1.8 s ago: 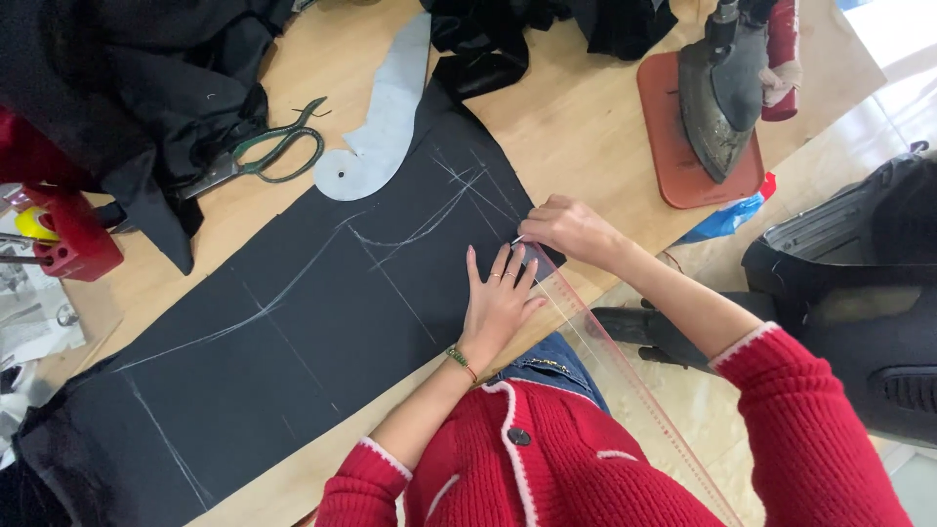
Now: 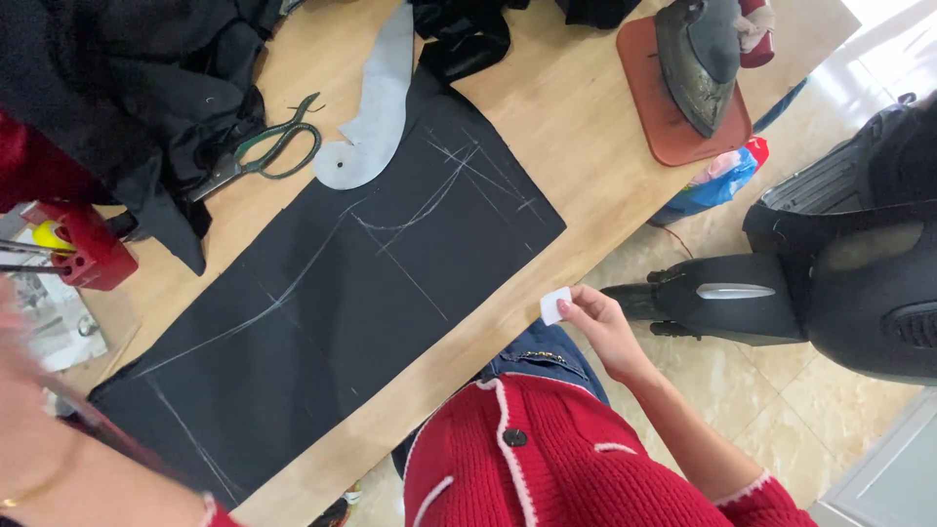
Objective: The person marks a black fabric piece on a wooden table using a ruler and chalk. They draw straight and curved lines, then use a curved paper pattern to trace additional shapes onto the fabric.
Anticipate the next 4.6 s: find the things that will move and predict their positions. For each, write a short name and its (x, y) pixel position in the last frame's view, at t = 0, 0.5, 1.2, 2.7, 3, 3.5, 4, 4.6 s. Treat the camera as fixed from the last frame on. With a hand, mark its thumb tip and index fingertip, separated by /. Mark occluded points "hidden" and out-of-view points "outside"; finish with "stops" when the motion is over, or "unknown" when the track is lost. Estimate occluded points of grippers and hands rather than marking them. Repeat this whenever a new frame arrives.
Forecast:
long clear ruler with red edge: (100, 425) (383, 369) (371, 379) (318, 313) (325, 312) (276, 308) (283, 296) (283, 296)
white tailor's chalk: (555, 306) (563, 303) (533, 269) (548, 275) (548, 258) (557, 257) (543, 255) (528, 255)
left hand: (91, 390)/(9, 290) (453, 322)/(457, 304) (450, 318)/(454, 299) (365, 259)/(360, 232) (380, 256)/(375, 231) (326, 236)/(303, 219) (502, 282)/(507, 264) (514, 292)/(515, 266)
right hand: (559, 303)/(551, 304) (562, 302)/(558, 300) (530, 273)/(535, 259) (553, 272)/(554, 269) (554, 254)/(556, 251) (562, 248)/(563, 247) (540, 256)/(546, 226) (529, 257)/(522, 247)

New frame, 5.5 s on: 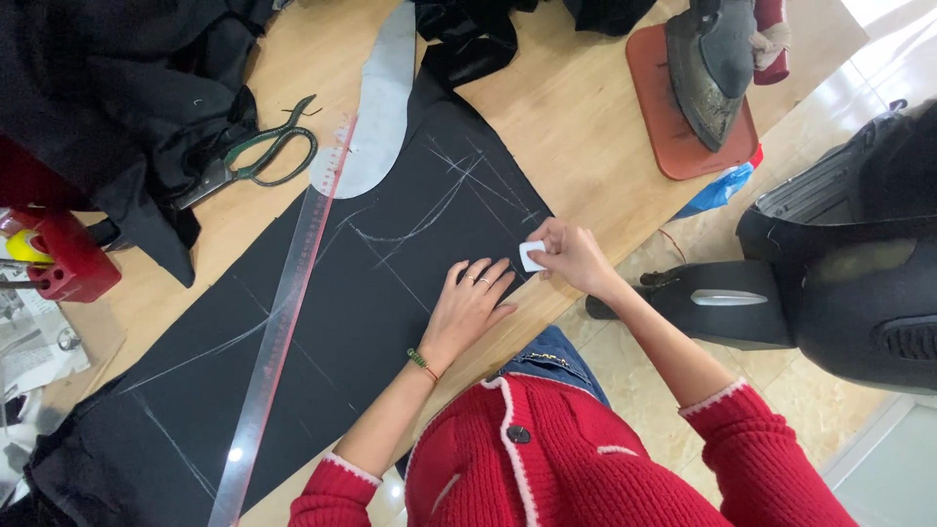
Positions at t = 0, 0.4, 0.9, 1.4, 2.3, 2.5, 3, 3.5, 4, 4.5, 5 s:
white tailor's chalk: (533, 256) (521, 257) (531, 250) (538, 219) (532, 232) (524, 251) (524, 254) (541, 286) (524, 265) (565, 263) (551, 230)
left hand: (516, 308)/(515, 276) (513, 309)/(513, 276) (510, 302)/(509, 265) (506, 298)/(506, 265) (508, 231)/(524, 216) (508, 230)/(521, 216) (511, 236)/(520, 217) (511, 236)/(520, 216) (508, 239)/(518, 223) (510, 248)/(510, 210) (517, 288)/(510, 249)
right hand: (531, 258)/(528, 242) (520, 257)/(515, 244) (529, 251)/(533, 238) (542, 213)/(549, 206) (528, 229)/(535, 221) (521, 251)/(524, 236) (524, 252)/(520, 239) (537, 284)/(529, 274) (522, 263)/(518, 252) (567, 259)/(562, 243) (552, 227)/(553, 224)

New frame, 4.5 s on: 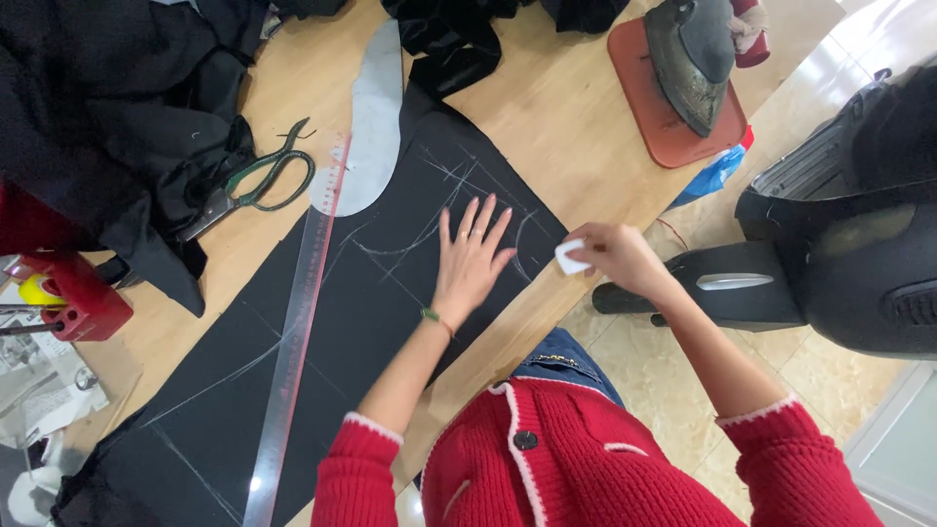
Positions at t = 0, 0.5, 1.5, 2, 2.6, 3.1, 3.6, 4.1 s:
white tailor's chalk: (571, 258) (553, 227) (538, 213) (533, 228) (530, 238) (530, 265) (573, 217) (565, 197)
left hand: (514, 248)/(512, 211) (526, 287)/(515, 250) (514, 280)/(513, 260) (512, 281)/(512, 260) (506, 245)/(519, 222) (506, 242)/(520, 219) (527, 278)/(510, 230) (535, 283)/(522, 239)
right hand: (573, 254)/(566, 239) (554, 224)/(555, 221) (541, 208)/(547, 201) (534, 224)/(539, 219) (530, 233)/(534, 224) (527, 260)/(522, 252) (571, 207)/(570, 218) (568, 187)/(564, 194)

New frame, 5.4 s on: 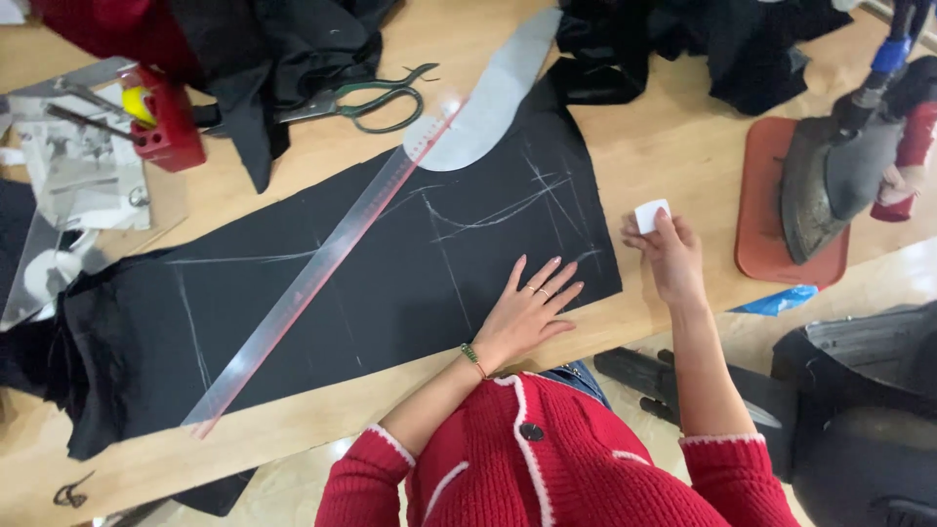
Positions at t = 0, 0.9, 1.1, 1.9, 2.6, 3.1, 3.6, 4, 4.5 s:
long clear ruler with red edge: (325, 263) (325, 263) (325, 263) (325, 263) (328, 265) (324, 264) (253, 318) (125, 365) (77, 335)
white tailor's chalk: (650, 217) (433, 210) (427, 208) (438, 175) (504, 144) (514, 112) (544, 40) (526, 29) (510, 23)
pale curved pattern template: (488, 105) (488, 105) (488, 105) (488, 105) (488, 105) (488, 105) (505, 101) (495, 88) (490, 80)
left hand: (577, 329)/(586, 283) (433, 241)/(424, 216) (429, 238)/(424, 215) (420, 242)/(417, 223) (344, 260)/(310, 258) (342, 260)/(310, 254) (282, 307)/(251, 303) (160, 340)/(130, 341) (104, 319)/(73, 322)
right hand: (660, 209)/(655, 218) (447, 205)/(435, 188) (443, 207)/(433, 190) (456, 173)/(454, 152) (521, 132)/(516, 140) (523, 101)/(527, 113) (547, 23)/(558, 34) (537, 20)/(541, 21) (518, 15)/(520, 21)

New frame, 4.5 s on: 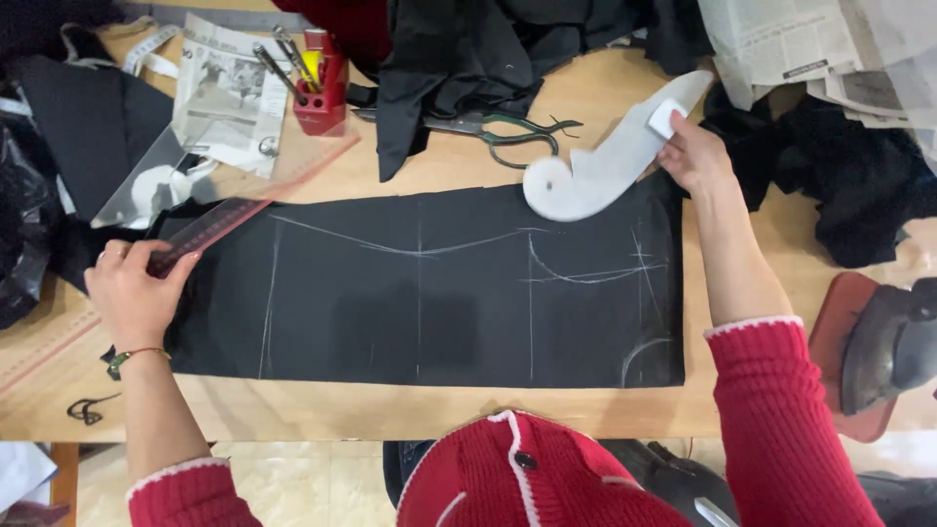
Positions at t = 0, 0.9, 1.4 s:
long clear ruler with red edge: (164, 261) (191, 252) (191, 252)
white tailor's chalk: (666, 119) (646, 126) (653, 128)
pale curved pattern template: (619, 157) (622, 100) (622, 100)
left hand: (194, 253)/(166, 248) (412, 251)/(398, 220) (527, 277)/(522, 225)
right hand: (671, 112)/(666, 116) (650, 121)/(669, 110) (594, 236)/(587, 201)

